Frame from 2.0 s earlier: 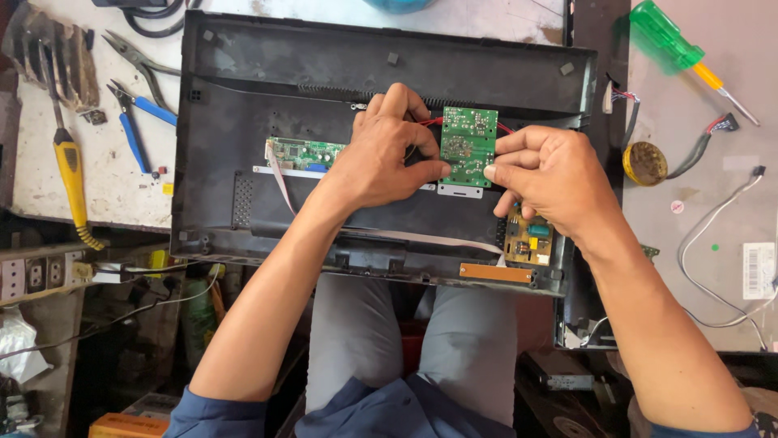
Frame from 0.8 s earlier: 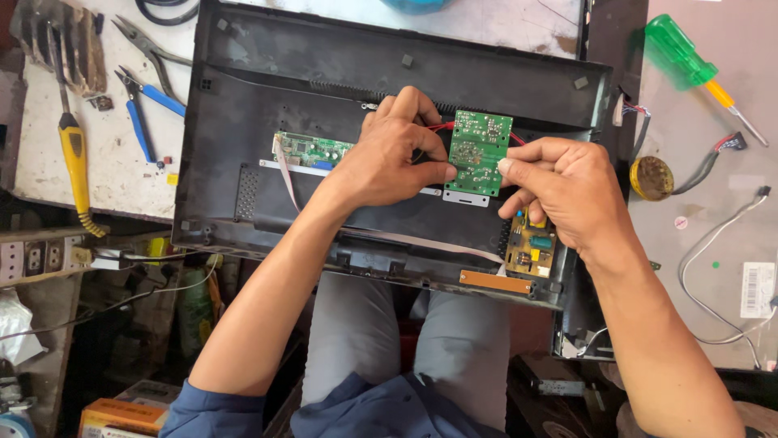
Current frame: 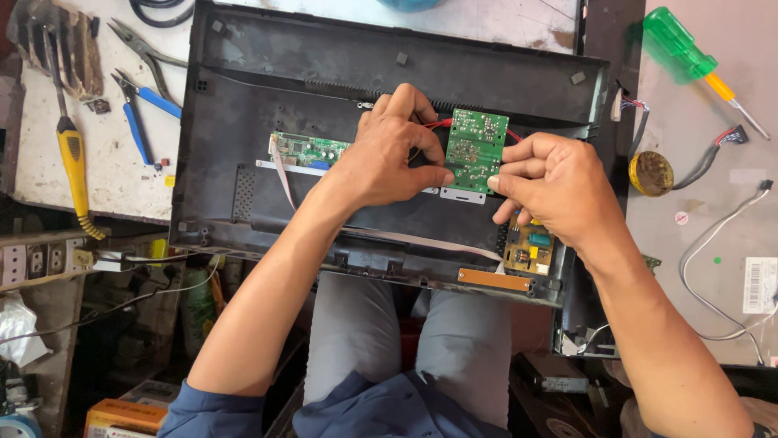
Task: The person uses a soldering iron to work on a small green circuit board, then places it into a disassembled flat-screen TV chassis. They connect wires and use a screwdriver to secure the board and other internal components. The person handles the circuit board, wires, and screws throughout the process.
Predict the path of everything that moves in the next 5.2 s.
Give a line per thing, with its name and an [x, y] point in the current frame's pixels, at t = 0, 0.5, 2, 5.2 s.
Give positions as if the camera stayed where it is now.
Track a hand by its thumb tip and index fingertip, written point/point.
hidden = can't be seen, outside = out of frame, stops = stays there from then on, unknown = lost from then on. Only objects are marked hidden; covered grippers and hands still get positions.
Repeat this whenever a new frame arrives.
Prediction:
small green circuit board: [475, 152] [475, 155] [475, 166] [479, 186]
green-handled screwdriver: [697, 62] [697, 62] [697, 62] [718, 301]
left hand: [449, 185]/[435, 173] [449, 189]/[435, 174] [449, 191]/[438, 167] [96, 182]/[85, 182]
right hand: [496, 180]/[500, 166] [498, 183]/[506, 157] [496, 225]/[497, 190] [774, 252]/[773, 233]

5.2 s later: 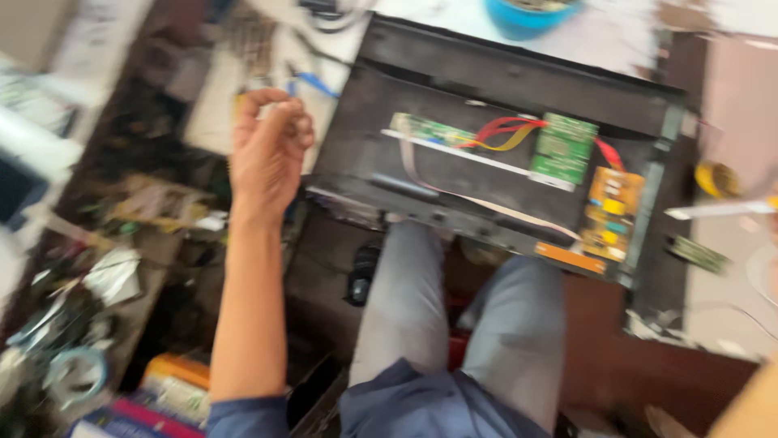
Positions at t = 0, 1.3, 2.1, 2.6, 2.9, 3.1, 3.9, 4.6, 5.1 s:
small green circuit board: [564, 150] [564, 150] [562, 149] [562, 150] [563, 149] [560, 150] [564, 139] stops
green-handled screwdriver: [756, 207] [744, 250] [684, 167] [658, 154] [640, 135] [648, 137] [654, 130] [652, 139] [648, 140]
left hand: [292, 106]/[287, 103] [561, 210]/[561, 207] [537, 212]/[566, 121] [542, 213]/[568, 128] [542, 213]/[568, 128] [541, 213]/[566, 129] [547, 203]/[569, 113] [553, 190]/[526, 137] [551, 192]/[546, 111]
right hand: outside [702, 242]/[744, 235] [651, 162]/[680, 156] [622, 152]/[644, 147] [597, 145]/[664, 109] [599, 141]/[711, 77] [688, 112]/[731, 108] [689, 152]/[735, 119] [671, 130]/[710, 118]

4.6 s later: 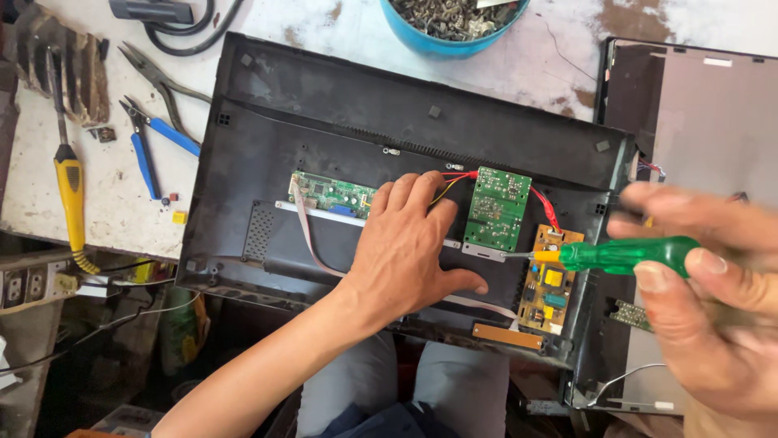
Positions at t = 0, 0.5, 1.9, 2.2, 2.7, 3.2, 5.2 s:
small green circuit board: [497, 209] [493, 212] [496, 217] [495, 219] [497, 226] [494, 230] [483, 253]
green-handled screwdriver: [596, 257] [590, 258] [583, 292] [582, 291] [586, 285] [566, 311] [648, 286]
left hand: [480, 288]/[446, 214] [478, 287]/[469, 185] [476, 284]/[476, 199] [475, 284]/[475, 201] [478, 286]/[478, 202] [477, 287]/[476, 206] [93, 173]/[96, 168]
right hand: [639, 277]/[701, 260] [619, 260]/[670, 256] [621, 290]/[660, 303] [618, 285]/[657, 303] [613, 263]/[676, 272] [609, 295]/[671, 298] [692, 329]/[692, 310]

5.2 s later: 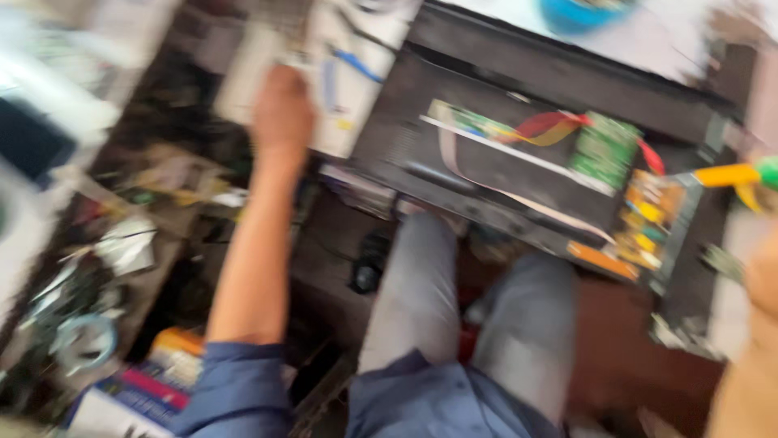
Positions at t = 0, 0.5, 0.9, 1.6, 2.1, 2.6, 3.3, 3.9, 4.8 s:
small green circuit board: [604, 151] [604, 151] [604, 151] [604, 151] [608, 150] [604, 150] [612, 146] [605, 150] [626, 137]
green-handled screwdriver: [748, 174] [724, 238] [744, 255] [748, 242] [686, 159] [668, 147] [681, 115] [683, 122] [694, 124]
left hand: [296, 84]/[299, 81] [496, 206]/[509, 202] [566, 218]/[576, 223] [573, 214]/[579, 216] [553, 197]/[584, 155] [551, 204]/[585, 165] [558, 196]/[586, 138] [562, 133]/[574, 120] [567, 189]/[579, 154]
right hand: outside [737, 246]/outside [744, 264]/outside [758, 242]/outside [675, 162]/[769, 138] [653, 151]/[737, 119] [719, 94]/[752, 95] [728, 93]/[765, 111] [725, 92]/[776, 102]

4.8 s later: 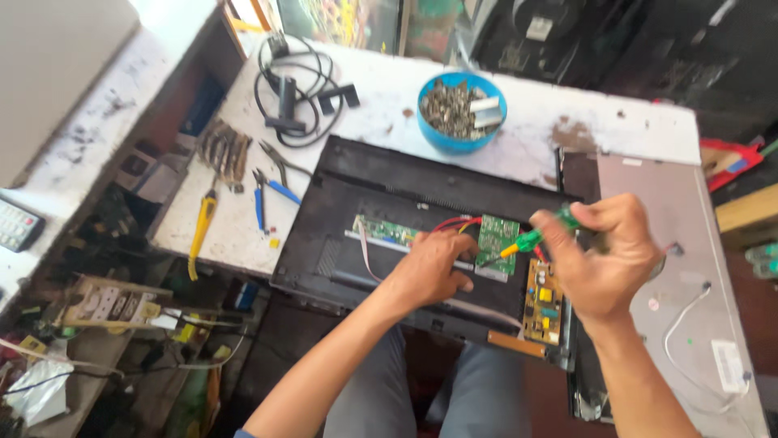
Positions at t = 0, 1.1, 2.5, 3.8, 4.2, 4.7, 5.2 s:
green-handled screwdriver: [531, 238] [533, 245] [530, 240] [526, 267] [536, 265] stops
left hand: [469, 286]/[473, 255] [464, 292]/[466, 256] [465, 277]/[466, 248] [440, 123]/[450, 124] [445, 108]/[448, 105] [447, 109]/[454, 109] [432, 100]/[432, 97]
right hand: [544, 215]/[577, 221] [549, 231]/[571, 237] [541, 238]/[568, 232] [525, 280]/[551, 268] [549, 274]/[573, 264] [547, 277]/[572, 266] [532, 279]/[579, 251]

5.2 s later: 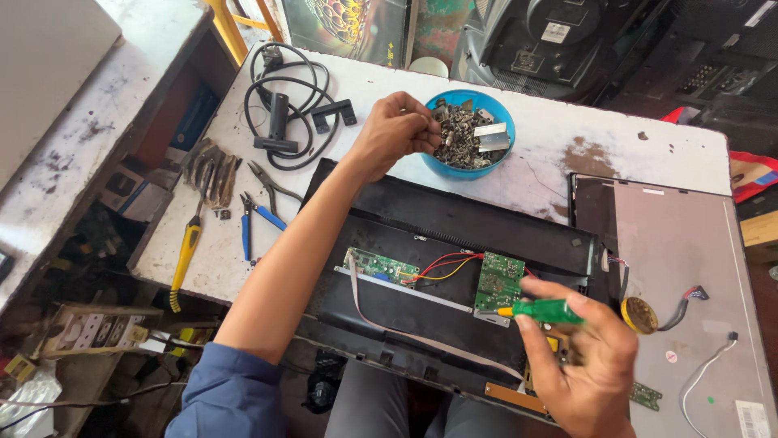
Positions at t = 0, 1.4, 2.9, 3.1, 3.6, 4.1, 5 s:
green-handled screwdriver: [532, 311] [637, 348] [567, 256] [560, 256] [555, 251] [555, 253] [572, 258]
left hand: [425, 119]/[424, 116] [492, 307]/[497, 302] [479, 302]/[471, 259] [472, 304]/[470, 266] [468, 309]/[466, 276] [470, 310]/[467, 278] [473, 314]/[470, 279]
right hand: [528, 324]/[579, 300] [633, 347]/[736, 353] [589, 241]/[614, 226] [576, 233]/[612, 244] [568, 227]/[607, 240] [563, 225]/[612, 239] [578, 229]/[616, 242]

